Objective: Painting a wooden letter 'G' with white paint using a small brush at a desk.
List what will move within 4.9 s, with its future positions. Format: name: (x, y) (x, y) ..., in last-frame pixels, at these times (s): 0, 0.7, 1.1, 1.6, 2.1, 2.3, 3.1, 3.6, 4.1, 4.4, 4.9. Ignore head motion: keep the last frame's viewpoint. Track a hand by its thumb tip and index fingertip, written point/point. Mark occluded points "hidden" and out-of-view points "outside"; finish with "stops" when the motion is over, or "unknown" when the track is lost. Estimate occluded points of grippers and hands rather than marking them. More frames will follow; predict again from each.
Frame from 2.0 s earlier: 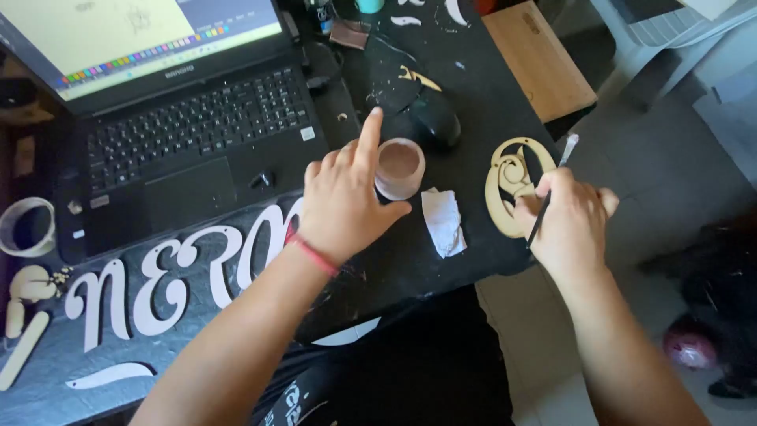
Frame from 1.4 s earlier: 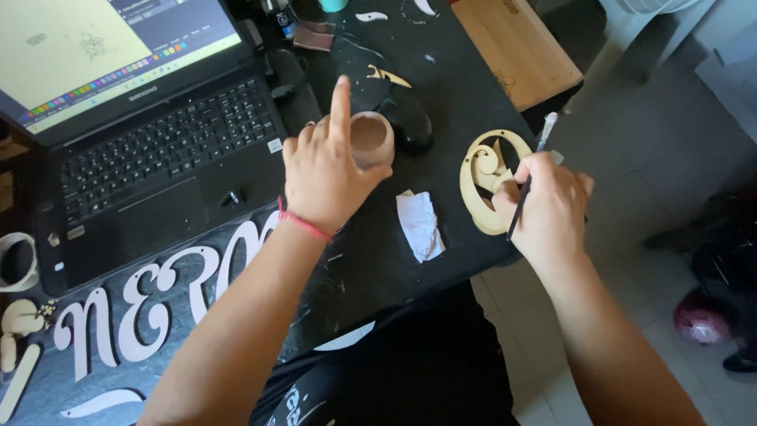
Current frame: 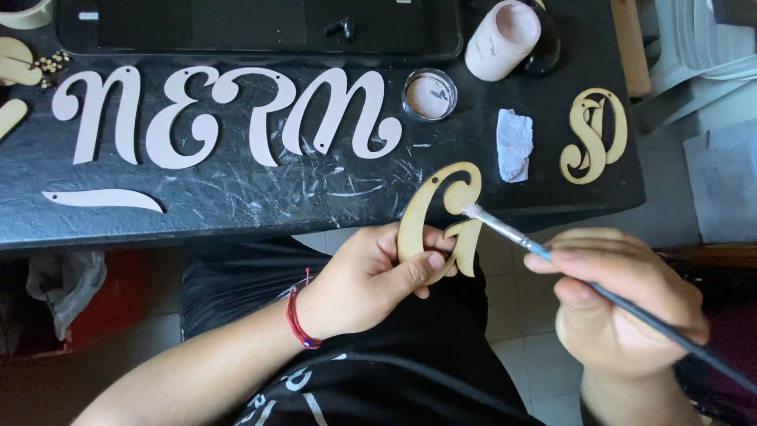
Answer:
small paintbrush: (603, 291) (535, 177) (526, 184) (574, 227) (633, 374) outside outside outside outside outside outside
wooden letter G: (439, 222) (404, 228) (405, 229) (419, 240) (429, 311) (423, 356) (415, 390) (417, 391) (417, 391) (415, 393) (412, 405)
left hand: (437, 261)/(456, 251) (407, 243)/(411, 255) (406, 246)/(410, 253) (415, 268)/(427, 269) (422, 355)/(438, 339) (415, 404)/(438, 388) outside/(423, 416) outside/(426, 421) outside/(428, 419) outside/(428, 421) outside
right hand: (562, 281)/(555, 256) (471, 185)/(471, 189) (468, 187)/(470, 187) (534, 221)/(540, 214) (594, 373)/(591, 330) outside/(647, 390) outside outside/(556, 408) outside outside/(585, 424) outside

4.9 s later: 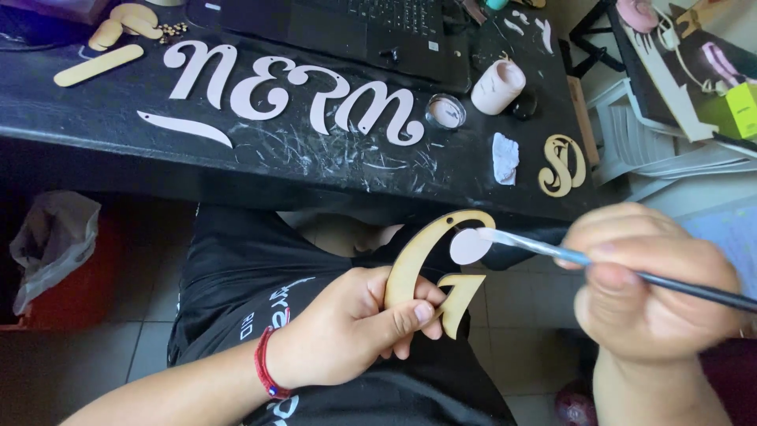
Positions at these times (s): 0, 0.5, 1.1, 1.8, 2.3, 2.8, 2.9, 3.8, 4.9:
small paintbrush: (633, 273) (635, 329) (630, 272) (694, 227) (699, 245) (694, 223) (679, 234) (588, 303) (584, 334)
wooden letter G: (438, 273) (437, 273) (437, 287) (444, 310) (443, 311) (439, 314) (441, 317) (442, 293) (435, 270)
left hand: (430, 307)/(444, 303) (429, 305)/(443, 304) (429, 321)/(443, 320) (435, 333)/(442, 351) (431, 333)/(437, 353) (427, 336)/(435, 354) (427, 339)/(435, 352) (428, 325)/(439, 329) (425, 302)/(424, 325)
right hand: (600, 261)/(592, 250) (626, 336)/(637, 306) (603, 268)/(589, 258) (708, 222)/(669, 219) (729, 256)/(686, 237) (733, 218)/(675, 220) (699, 234)/(640, 234) (529, 296)/(535, 271) (544, 304)/(556, 283)

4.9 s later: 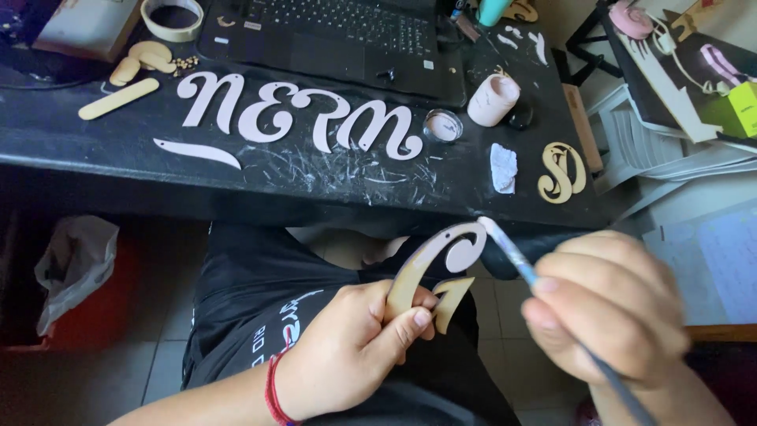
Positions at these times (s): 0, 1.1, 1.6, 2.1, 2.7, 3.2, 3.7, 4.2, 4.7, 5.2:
small paintbrush: (574, 335) (604, 227) (626, 307) (593, 291) (520, 336) (482, 344) (622, 326) (613, 328) (631, 305) (641, 292)
wooden letter G: (434, 279) (427, 273) (423, 269) (421, 270) (422, 269) (418, 276) (412, 277) (419, 282) stops
left hand: (426, 311)/(426, 333) (421, 307)/(427, 300) (417, 301)/(424, 306) (415, 303)/(420, 308) (420, 305)/(423, 309) (416, 314)/(423, 311) (406, 314)/(416, 311) (414, 323)/(426, 317) (418, 315)/(431, 313) (413, 303)/(426, 283)
right hand: (535, 307)/(546, 287) (563, 211)/(560, 224) (629, 324)/(646, 307) (543, 265)/(558, 256) (499, 322)/(527, 313) (458, 350)/(482, 334) (603, 331)/(626, 307) (583, 316)/(608, 301) (639, 326)/(634, 285) (667, 311)/(639, 269)

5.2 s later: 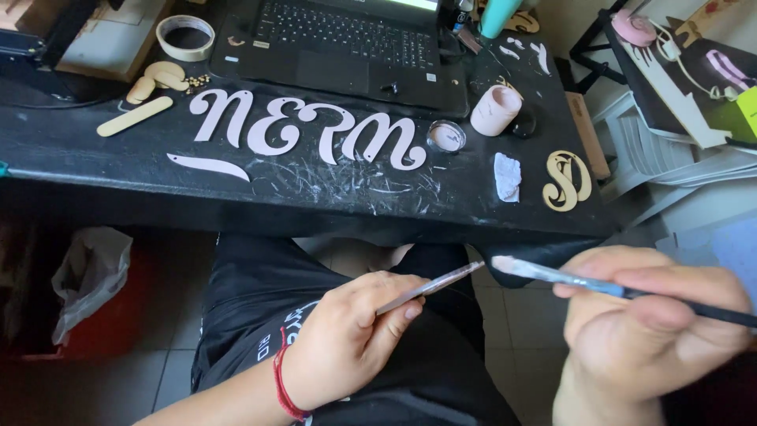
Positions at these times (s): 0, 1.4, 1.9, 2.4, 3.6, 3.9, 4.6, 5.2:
small paintbrush: (639, 296) (650, 286) (571, 61) (562, 58) (515, 229) (512, 266) (510, 265) (519, 252)
wooden letter G: (423, 290) (413, 259) (373, 246) (384, 239) (428, 221) (421, 229) (420, 242) (416, 242)
left hand: (415, 308)/(428, 289) (398, 290)/(411, 265) (370, 278)/(377, 269) (371, 248)/(385, 257) (407, 248)/(424, 243) (397, 257)/(415, 256) (392, 275)/(414, 269) (388, 274)/(411, 267)
right hand: (663, 315)/(638, 274) (669, 314)/(663, 285) (554, 65)/(552, 66) (525, 74)/(523, 77) (515, 231)/(539, 225) (495, 262)/(515, 259) (487, 257)/(499, 256) (509, 245)/(534, 247)

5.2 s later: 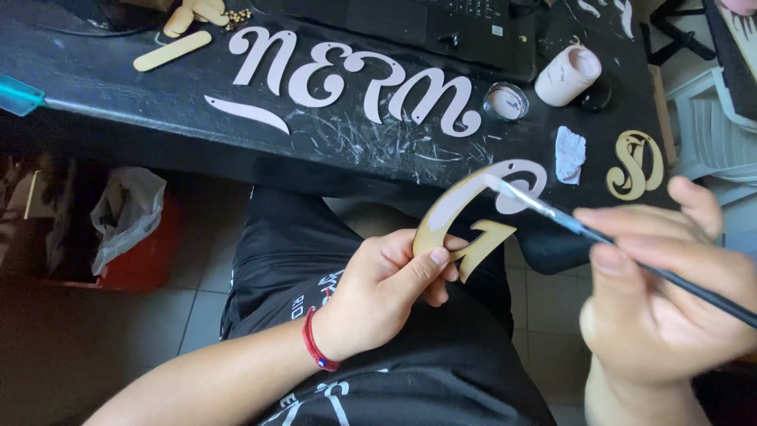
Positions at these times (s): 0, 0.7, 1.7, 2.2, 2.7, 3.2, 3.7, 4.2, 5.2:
small paintbrush: (621, 248) (598, 310) (593, 311) (631, 296) (655, 281) (693, 285) (716, 296) (715, 295) outside
wooden letter G: (475, 220) (478, 219) (475, 216) (472, 219) (473, 220) (470, 219) (471, 219) (473, 222) (447, 240)
left hand: (441, 252)/(465, 246) (444, 253)/(466, 251) (442, 249)/(462, 251) (441, 254)/(463, 249) (440, 253)/(462, 251) (437, 253)/(460, 248) (438, 253)/(460, 249) (439, 255)/(462, 250) (416, 260)/(406, 261)
right hand: (609, 239)/(642, 246) (535, 273)/(560, 274) (536, 267)/(563, 270) (570, 255)/(602, 261) (602, 242)/(640, 251) (639, 251)/(680, 255) (666, 257)/(700, 274) (659, 269)/(698, 269) outside/(730, 308)

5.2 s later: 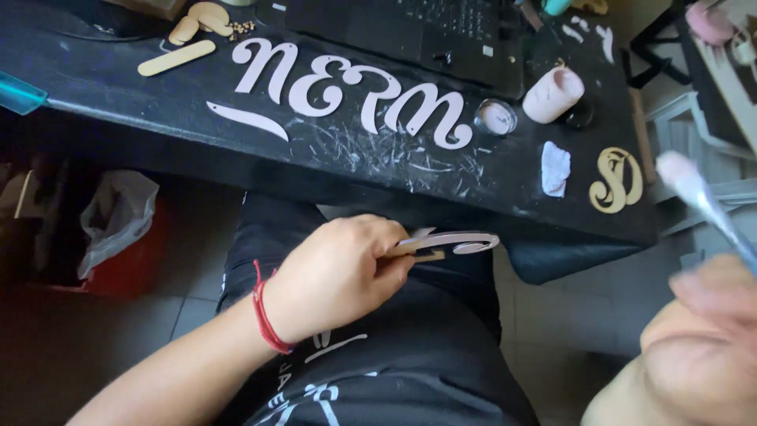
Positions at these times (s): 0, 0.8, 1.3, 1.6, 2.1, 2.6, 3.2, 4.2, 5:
small paintbrush: (736, 240) (543, 240) (568, 218) (548, 224) (533, 234) (527, 245) (521, 247) (557, 301) (547, 274)
wooden letter G: (435, 245) (454, 251) (464, 238) (449, 268) (443, 285) (433, 292) (431, 299) (390, 285) (382, 290)
left hand: (405, 263)/(395, 264) (419, 229)/(429, 209) (419, 312)/(423, 244) (399, 277)/(420, 270) (389, 307)/(429, 285) (379, 316)/(416, 283) (387, 306)/(415, 300) (348, 281)/(375, 284) (343, 282)/(370, 287)
right hand: outside/(696, 312) (477, 224)/(510, 218) (525, 210)/(555, 201) (501, 226)/(528, 212) (485, 240)/(512, 223) (472, 248)/(498, 232) (462, 249)/(487, 234) (561, 305)/(570, 292) (547, 266)/(557, 260)

